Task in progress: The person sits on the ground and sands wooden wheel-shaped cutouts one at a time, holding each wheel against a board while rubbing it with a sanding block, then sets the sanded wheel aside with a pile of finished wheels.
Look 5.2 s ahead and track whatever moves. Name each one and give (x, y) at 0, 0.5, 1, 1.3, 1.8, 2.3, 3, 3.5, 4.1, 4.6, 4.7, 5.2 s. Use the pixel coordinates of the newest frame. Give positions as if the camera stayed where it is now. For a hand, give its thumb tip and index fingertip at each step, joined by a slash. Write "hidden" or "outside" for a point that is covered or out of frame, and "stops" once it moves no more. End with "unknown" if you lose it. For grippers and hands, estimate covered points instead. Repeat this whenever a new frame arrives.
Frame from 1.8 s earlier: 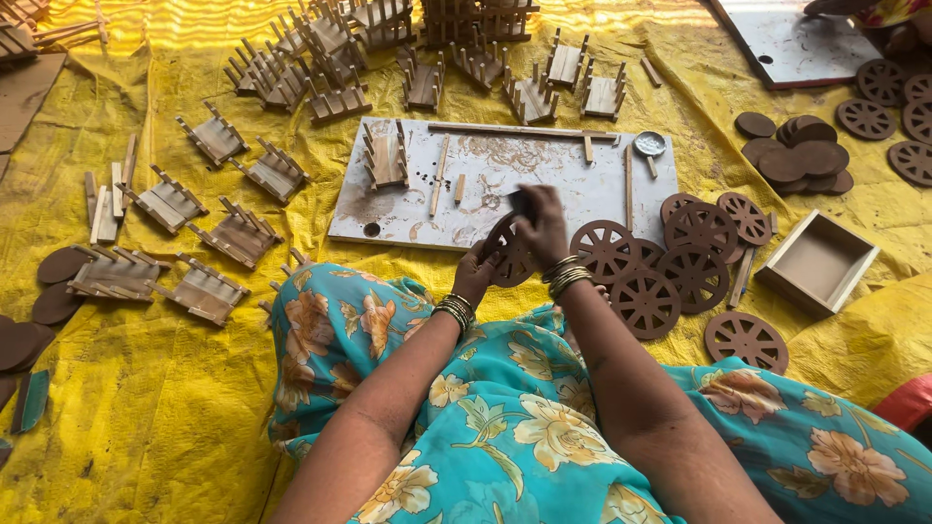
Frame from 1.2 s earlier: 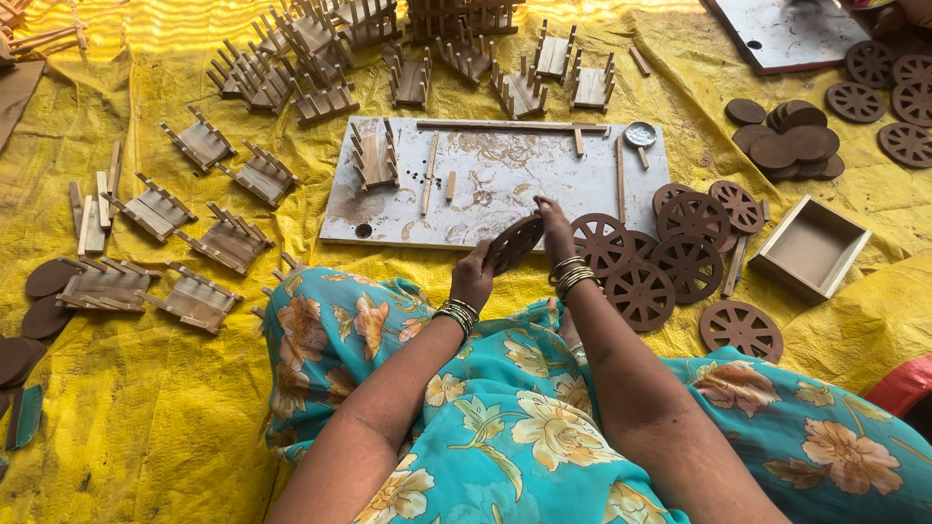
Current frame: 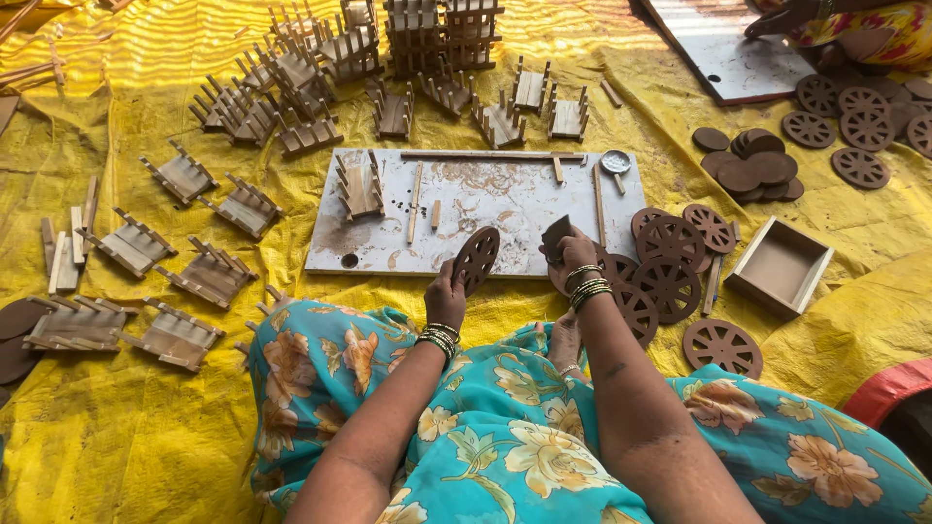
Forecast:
brown spoked wooden wheel: (476, 259) (476, 259) (492, 283) (493, 273) (494, 257) (458, 245) (372, 222) (436, 223) (486, 275) (490, 286) (497, 289) (489, 287)
small dark sanding block: (556, 234) (532, 217) (506, 234) (467, 244) (514, 226) (545, 233) (518, 254) (546, 253) (515, 260) (495, 264) stops
left hand: (462, 271)/(457, 259) (461, 271)/(456, 257) (481, 289)/(485, 274) (469, 274)/(468, 264) (472, 278)/(476, 258) (443, 254)/(441, 246) (345, 238)/(343, 228) (419, 227)/(412, 223) (474, 286)/(474, 273) (477, 302)/(485, 287) (476, 305)/(486, 289) (471, 305)/(477, 289)
right hand: (553, 235)/(547, 207) (521, 242)/(532, 194) (493, 243)/(491, 224) (476, 245)/(475, 236) (528, 220)/(516, 207) (552, 225)/(532, 209) (541, 226)/(513, 215) (563, 231)/(540, 226) (518, 257)/(515, 252) (491, 269)/(488, 259) (491, 268)/(484, 266) (499, 258)/(490, 254)

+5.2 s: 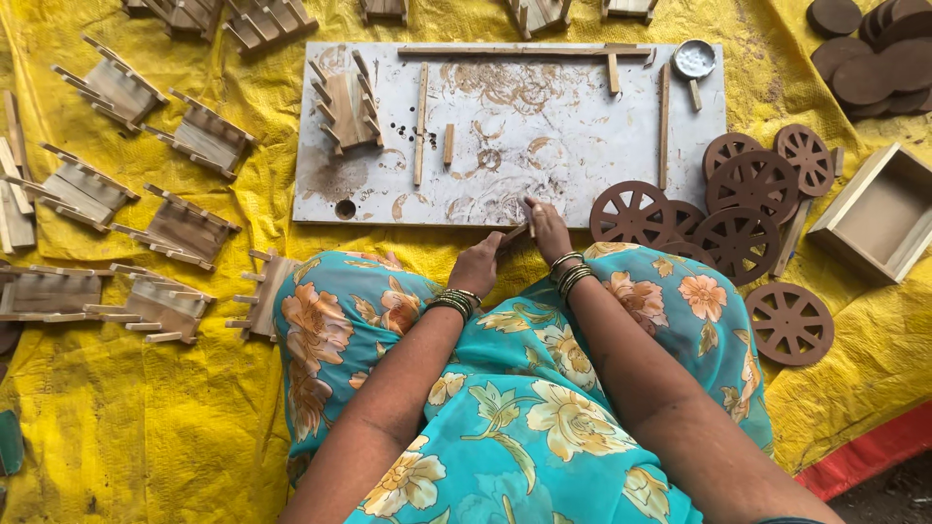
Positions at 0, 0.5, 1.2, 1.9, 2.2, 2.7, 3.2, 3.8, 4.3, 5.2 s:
small dark sanding block: (529, 215) (525, 221) (554, 221) (521, 217) (518, 219) (533, 219) (534, 221) (533, 227) (547, 222) (532, 220)
right hand: (528, 205)/(517, 195) (517, 205)/(508, 202) (558, 190)/(539, 200) (518, 212)/(526, 189) (523, 226)/(523, 200) (530, 234)/(518, 206) (528, 239)/(516, 205) (528, 240)/(522, 221) (538, 217)/(532, 197) (525, 243)/(511, 208)

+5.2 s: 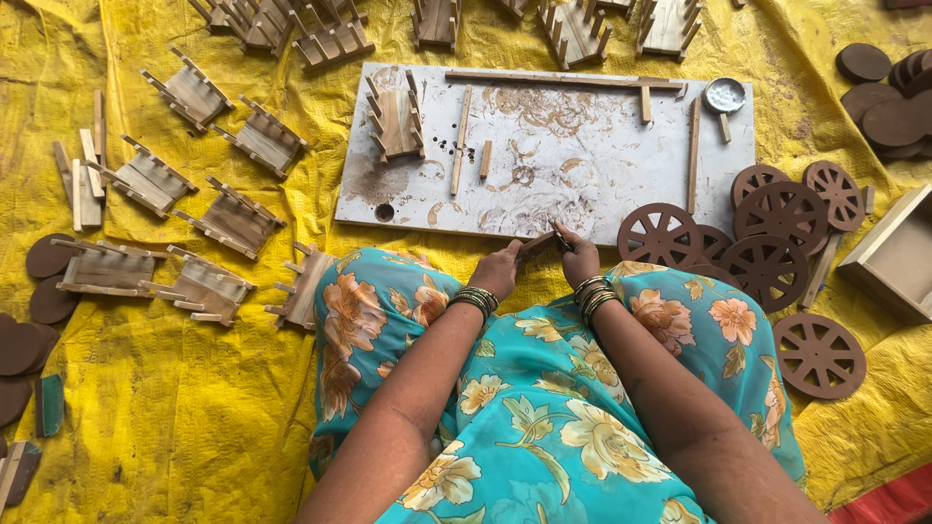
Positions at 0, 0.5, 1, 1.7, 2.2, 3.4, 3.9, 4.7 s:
small dark sanding block: (561, 236) (562, 238) (534, 240) (552, 239) (536, 242) (546, 237) (544, 240) (556, 237)

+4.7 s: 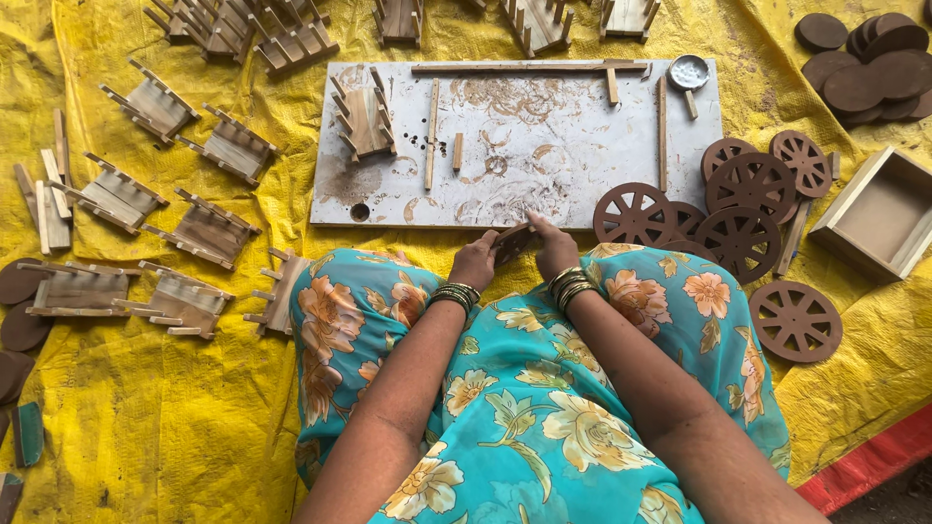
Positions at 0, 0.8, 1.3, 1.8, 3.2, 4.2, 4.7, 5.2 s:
brown spoked wooden wheel: (513, 242) (502, 246) (510, 246) (511, 243) (505, 229) (501, 258) (508, 236) (509, 226)
small dark sanding block: (533, 224) (509, 224) (527, 232) (539, 224) (543, 225) (535, 223) (501, 241) (513, 222)
left hand: (495, 249)/(501, 233) (503, 247)/(502, 229) (493, 262)/(491, 246) (504, 247)/(506, 230) (492, 235)/(492, 220) (491, 242)/(490, 226) (489, 231)/(489, 210) (490, 225)/(488, 204)
right hand: (543, 246)/(523, 206) (529, 240)/(508, 211) (537, 242)/(521, 211) (539, 237)/(525, 211) (553, 234)/(542, 206) (543, 230)/(536, 209) (519, 254)/(508, 235) (526, 248)/(511, 224)

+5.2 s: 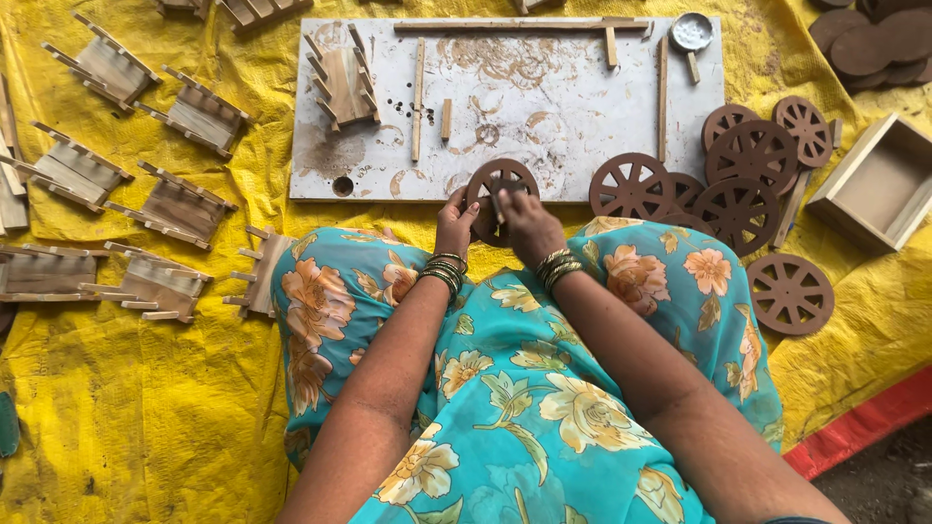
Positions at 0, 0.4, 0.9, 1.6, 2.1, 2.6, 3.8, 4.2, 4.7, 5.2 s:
brown spoked wooden wheel: (501, 199) (492, 187) (495, 193) (491, 190) (510, 188) (509, 187) (494, 180) (488, 181) (500, 227) (504, 220)
small dark sanding block: (505, 195) (497, 205) (493, 203) (478, 222) (559, 173) (577, 156) (514, 201) (551, 197) (508, 208) (526, 195)
left hand: (481, 199)/(479, 177) (471, 190)/(465, 167) (470, 194)/(467, 172) (459, 184)/(459, 165) (474, 192)/(468, 186) (485, 205)/(479, 180) (477, 204)/(467, 175) (471, 202)/(468, 181) (500, 230)/(492, 222) (490, 232)/(487, 221)
right hand: (519, 222)/(504, 197) (512, 228)/(498, 196) (514, 221)/(494, 193) (499, 242)/(480, 215) (538, 185)/(533, 176) (564, 170)/(567, 163) (534, 220)/(512, 197) (544, 212)/(543, 186) (541, 228)/(504, 198) (539, 224)/(523, 186)

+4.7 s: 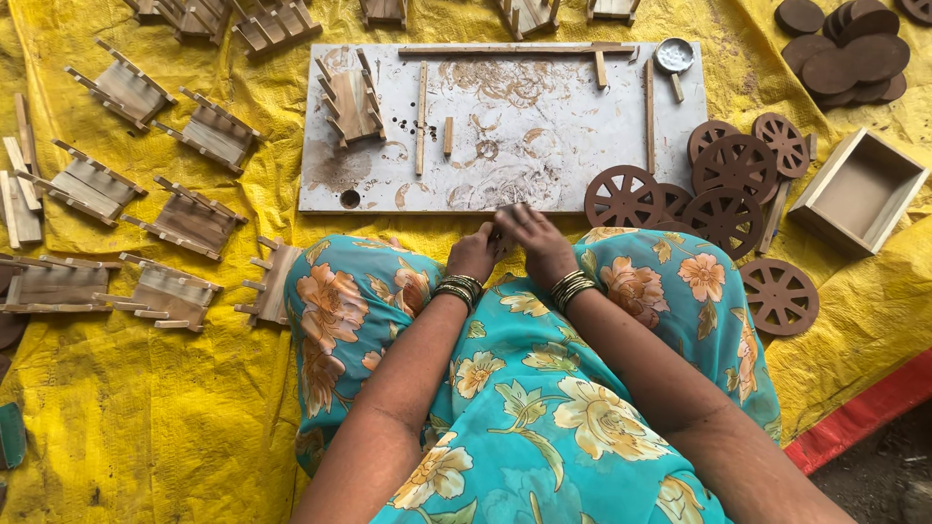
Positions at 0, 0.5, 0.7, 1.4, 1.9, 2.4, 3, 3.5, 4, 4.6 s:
small dark sanding block: (508, 218) (524, 207) (500, 214) (494, 217) (491, 218) (533, 212) (524, 210) (536, 215) (525, 209) (535, 213)
left hand: (500, 240)/(493, 232) (491, 242)/(487, 231) (494, 239)/(490, 229) (493, 238)/(487, 235) (491, 238)/(486, 235) (485, 243)/(481, 217) (490, 233)/(489, 219) stops
right hand: (539, 237)/(504, 209) (537, 233)/(521, 198) (525, 236)/(501, 209) (523, 235)/(500, 212) (526, 231)/(497, 211) (539, 223)/(519, 198) (541, 226)/(520, 195) (540, 239)/(519, 209) (538, 234)/(512, 198) (539, 229)/(522, 197)

